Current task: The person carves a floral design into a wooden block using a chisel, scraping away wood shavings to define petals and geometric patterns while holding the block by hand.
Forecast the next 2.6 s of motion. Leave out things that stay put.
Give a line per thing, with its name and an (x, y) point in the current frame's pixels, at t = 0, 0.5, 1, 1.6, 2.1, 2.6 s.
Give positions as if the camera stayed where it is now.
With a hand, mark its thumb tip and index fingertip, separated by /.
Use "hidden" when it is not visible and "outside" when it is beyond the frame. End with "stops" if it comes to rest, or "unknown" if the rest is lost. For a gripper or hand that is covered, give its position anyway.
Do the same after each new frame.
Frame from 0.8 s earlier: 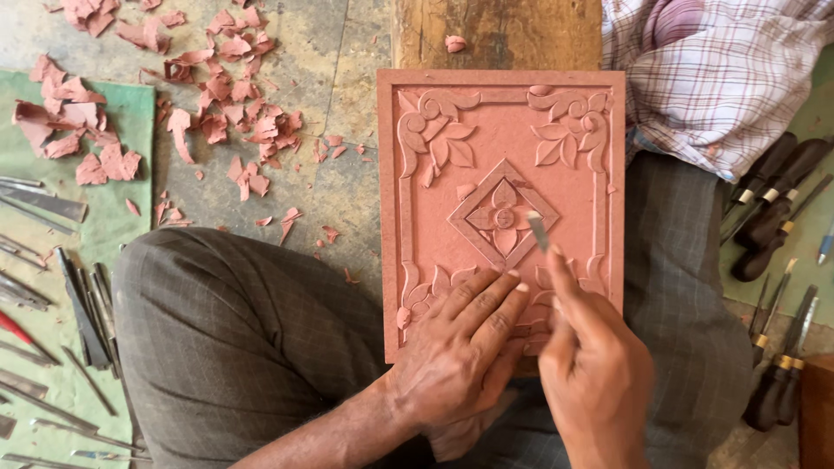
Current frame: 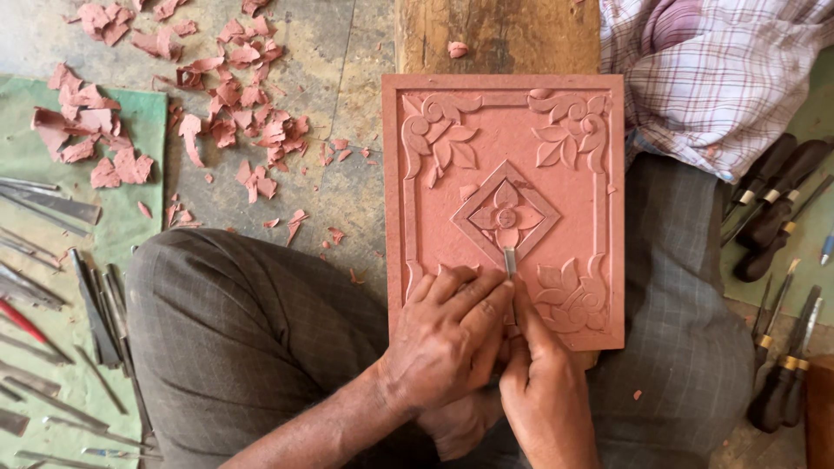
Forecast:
chisel with dark wooden handle: (511, 313) (491, 345) (539, 342) (558, 374) (588, 303) (620, 285)
pink carved floral block: (504, 212) (504, 212) (504, 212) (504, 212) (511, 198) (517, 226)
brown wooden support board: (499, 167) (499, 167) (499, 167) (504, 176) (494, 159) (471, 199)
left hand: (497, 329)/(506, 284) (460, 320)/(466, 285) (479, 359)/(494, 296) outside (383, 7)/(328, 40) (299, 131)/(263, 165)
right hand: (518, 335)/(517, 274) (492, 318)/(494, 261) (540, 320)/(578, 261) (538, 351)/(572, 323) (563, 299)/(597, 262) (591, 275)/(610, 223)

